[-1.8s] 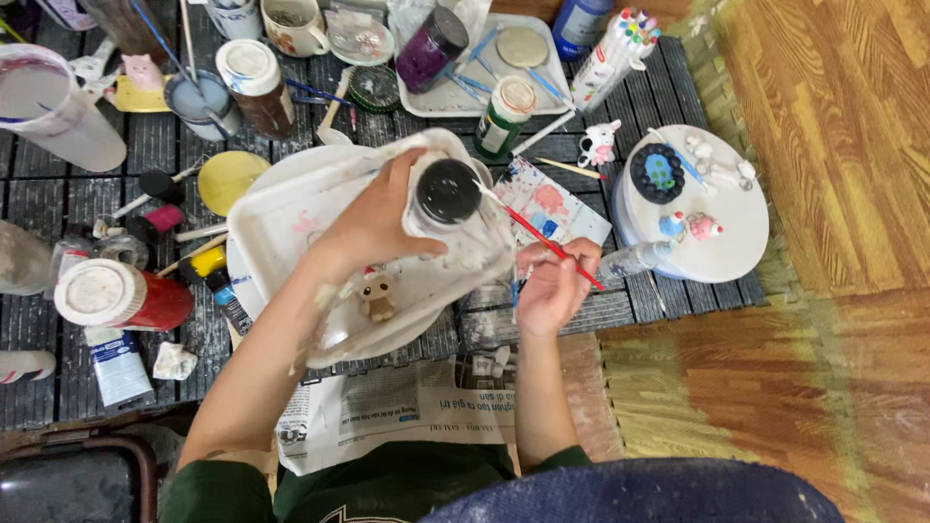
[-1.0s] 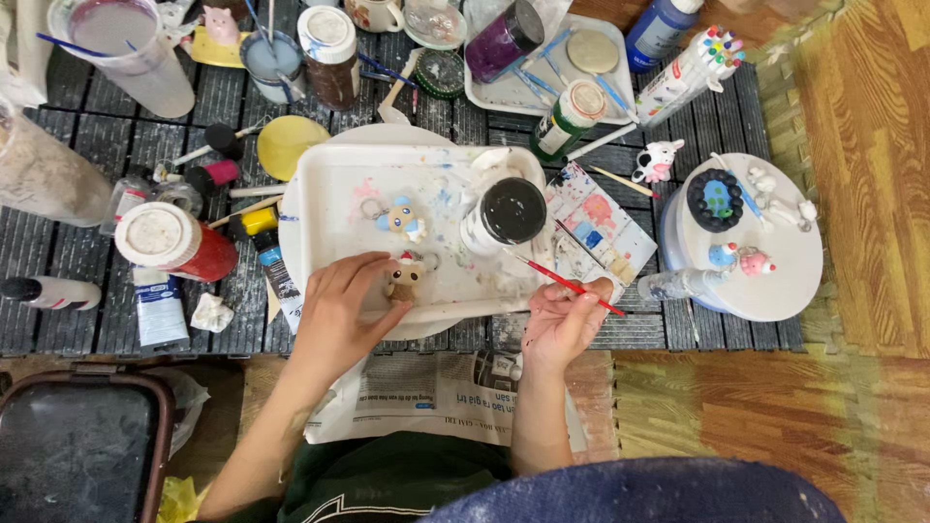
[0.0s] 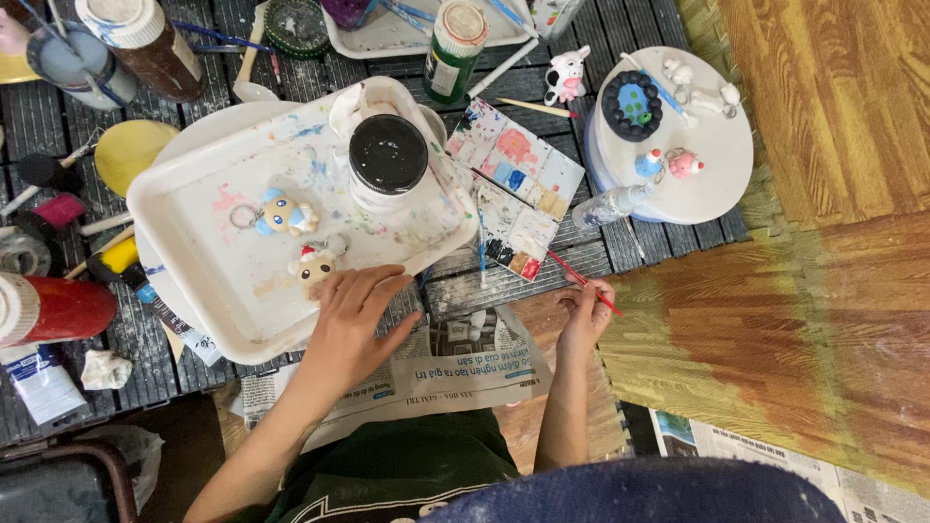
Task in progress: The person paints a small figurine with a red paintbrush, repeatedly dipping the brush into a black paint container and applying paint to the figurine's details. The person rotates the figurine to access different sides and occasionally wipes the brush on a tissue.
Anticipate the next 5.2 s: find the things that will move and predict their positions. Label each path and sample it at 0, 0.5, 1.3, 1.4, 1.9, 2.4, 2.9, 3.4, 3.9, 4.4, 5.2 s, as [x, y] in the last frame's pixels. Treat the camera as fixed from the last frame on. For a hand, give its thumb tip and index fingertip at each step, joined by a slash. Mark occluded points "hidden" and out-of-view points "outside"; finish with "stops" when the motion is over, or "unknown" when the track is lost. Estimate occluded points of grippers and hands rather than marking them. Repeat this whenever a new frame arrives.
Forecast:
red paintbrush: [580, 280] [587, 280] [576, 265] [521, 267] [418, 248] [425, 238] [416, 244] [367, 277] [40, 414] outside [55, 407]
brown figurine with red and white hat: [314, 269] [314, 269] [314, 269] [314, 269] [304, 281] [296, 281] [292, 282] [282, 297] [271, 313] stops
small crumpled tissue: [105, 370] [105, 370] [105, 370] [105, 370] [105, 370] [105, 370] [105, 370] [105, 370] [105, 370] [122, 407] [161, 381]
left hand: [414, 317]/[405, 278] [410, 313]/[399, 274] [279, 314]/[250, 279] [294, 324]/[257, 273] [315, 309]/[274, 259] [318, 305]/[247, 247] [317, 304]/[245, 248] [289, 314]/[262, 284] [41, 466]/[8, 468] [51, 488]/[35, 498] [96, 456]/[75, 471]
right hand: [592, 284]/[591, 283] [593, 284]/[597, 282] [586, 272]/[586, 271] [524, 278]/[522, 268] [370, 242]/[362, 242] [375, 243]/[378, 241] [366, 248]/[376, 231] [309, 286]/[313, 252] [100, 426]/[70, 363] [116, 411]/[113, 403] [147, 407]/[116, 389]

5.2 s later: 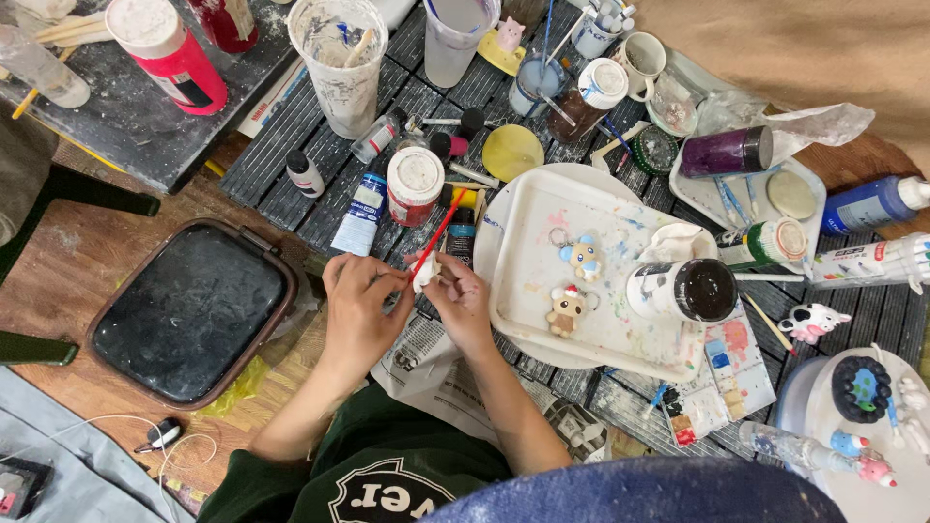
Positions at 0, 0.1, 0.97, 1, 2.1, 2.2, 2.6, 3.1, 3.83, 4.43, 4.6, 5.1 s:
red paintbrush: [433, 243] [437, 245] [427, 230] [427, 230] [654, 366] [652, 369] [631, 375] [631, 370] [632, 376] [625, 377] stops
small crumpled tissue: [426, 270] [428, 271] [415, 241] [414, 240] [424, 236] stops
left hand: [411, 286]/[404, 284] [411, 288]/[406, 286] [409, 293]/[405, 289] [409, 290]/[406, 286] [555, 335]/[574, 281] [561, 339]/[577, 281] [574, 345]/[577, 280] [569, 343]/[572, 274] stops
right hand: [425, 281]/[422, 254] [426, 279]/[423, 254] [432, 267]/[437, 218] [431, 272]/[437, 215] [629, 344]/[628, 347] [627, 344]/[621, 342] [606, 342]/[605, 339] [606, 338]/[604, 336] [605, 341]/[603, 342] stops

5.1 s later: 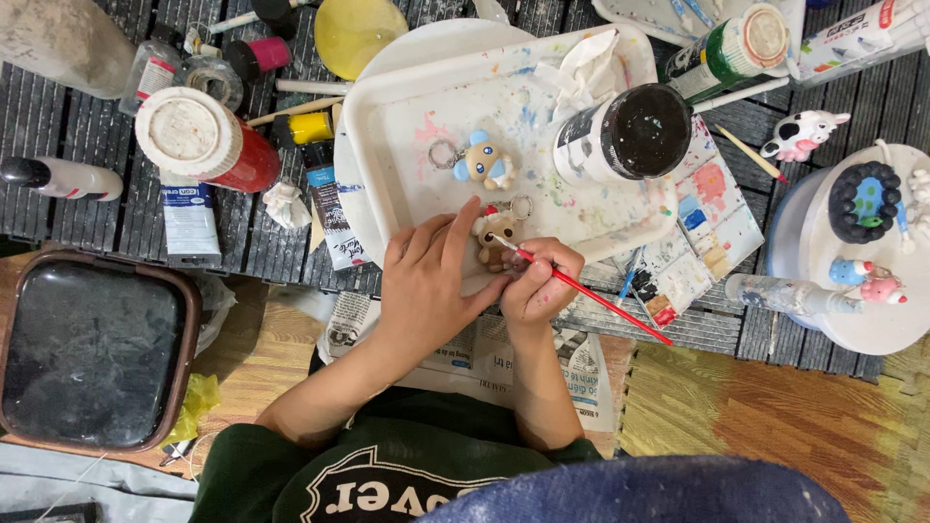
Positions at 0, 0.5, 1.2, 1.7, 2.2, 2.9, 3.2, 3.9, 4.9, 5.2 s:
red paintbrush: [580, 289] [580, 288] [580, 289] [581, 291] [604, 293] [663, 302] [660, 301] [737, 376] [732, 359] [754, 383]
brown figurine with red and white hat: [497, 237] [497, 237] [495, 238] [496, 240] [493, 241] [493, 242] [491, 239] [525, 267] stops
left hand: [503, 276]/[469, 200] [503, 278]/[470, 201] [503, 278]/[470, 201] [503, 279]/[470, 202] [502, 281]/[469, 204] [498, 275]/[481, 208] [495, 274]/[490, 192] [533, 306]/[518, 238] [524, 305]/[540, 221] [521, 309]/[534, 219]
right hand: [540, 261]/[542, 252] [540, 259]/[541, 254] [538, 260]/[539, 251] [541, 262]/[542, 253] [574, 269]/[569, 263] [649, 280]/[647, 273] [650, 282]/[646, 275] [720, 343]/[714, 340] [721, 330]/[715, 327] [738, 341]/[729, 343]

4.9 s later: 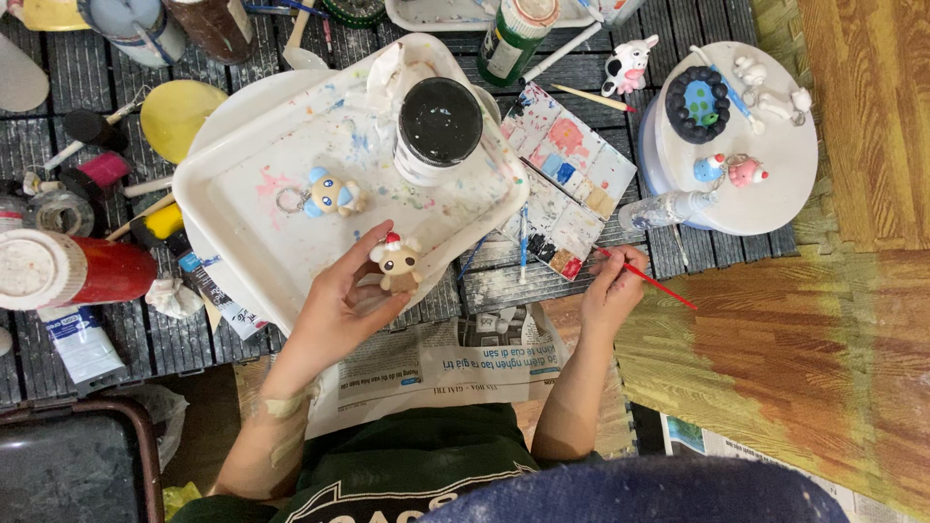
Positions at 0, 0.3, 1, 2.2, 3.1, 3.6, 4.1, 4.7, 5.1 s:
red paintbrush: [639, 273] [655, 286] [489, 285] [490, 264] [487, 270] [482, 278] stops
brown figurine with red and white hat: [397, 263] [395, 266] [381, 261] [373, 256] stops
left hand: [407, 299]/[389, 221] [407, 304]/[384, 222] [399, 296]/[358, 218] [395, 288]/[348, 217] stops
right hand: [619, 252]/[615, 252] [627, 256]/[623, 260] [447, 259]/[453, 254] [440, 252]/[450, 247] [455, 263]/[450, 256] [445, 271]/[441, 260] stops

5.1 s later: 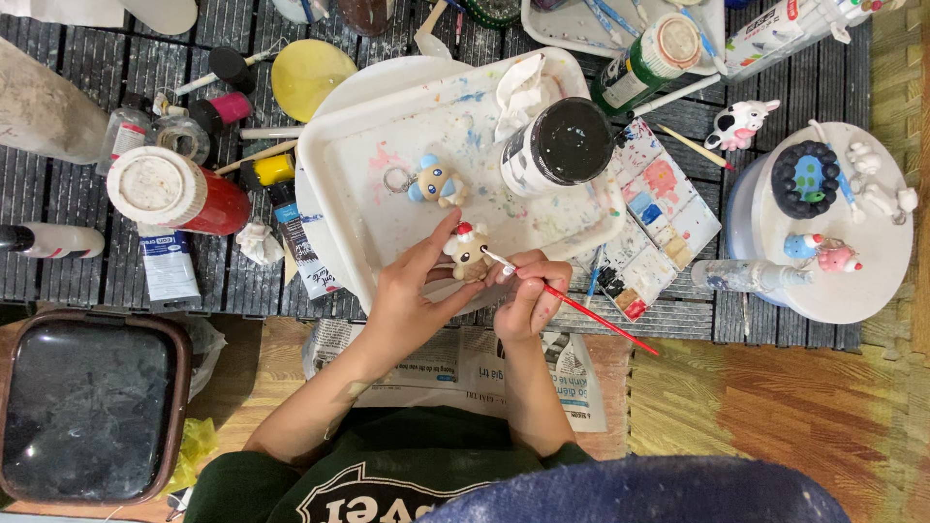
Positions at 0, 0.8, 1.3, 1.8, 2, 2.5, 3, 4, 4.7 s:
red paintbrush: [570, 302] [570, 301] [570, 301] [570, 302] [570, 302] [569, 303] [694, 324] [717, 317] [714, 339]
right hand: [535, 285]/[528, 271] [534, 282]/[527, 271] [535, 282]/[527, 272] [535, 282]/[528, 271] [536, 283]/[527, 272] [534, 283]/[526, 272] [675, 291]/[666, 292] [684, 291]/[689, 299] [683, 300]/[680, 301]

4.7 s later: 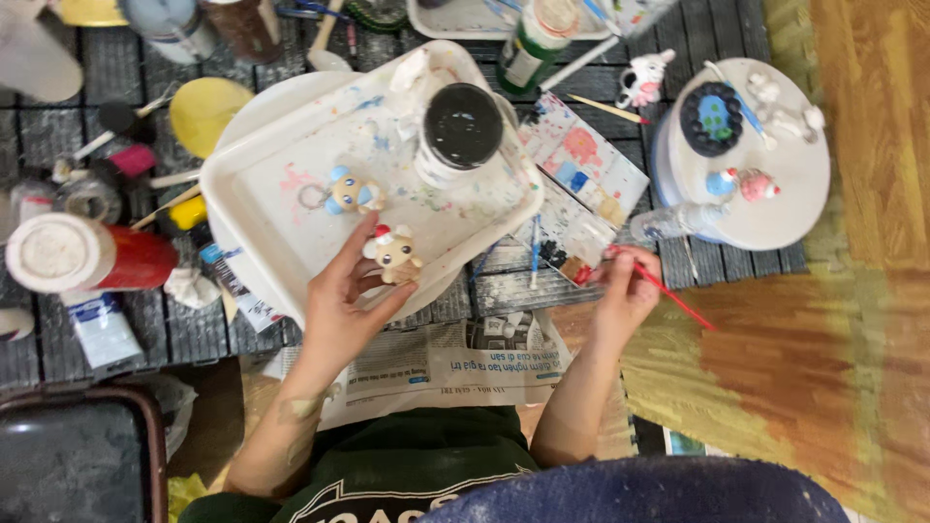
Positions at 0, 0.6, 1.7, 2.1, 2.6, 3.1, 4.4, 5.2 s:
red paintbrush: [654, 283] [508, 253] [507, 267] stops
left hand: [414, 287]/[374, 212] [414, 291]/[362, 232] stops
right hand: [618, 253]/[616, 255] [473, 252]/[465, 249] [471, 260]/[467, 255] stops

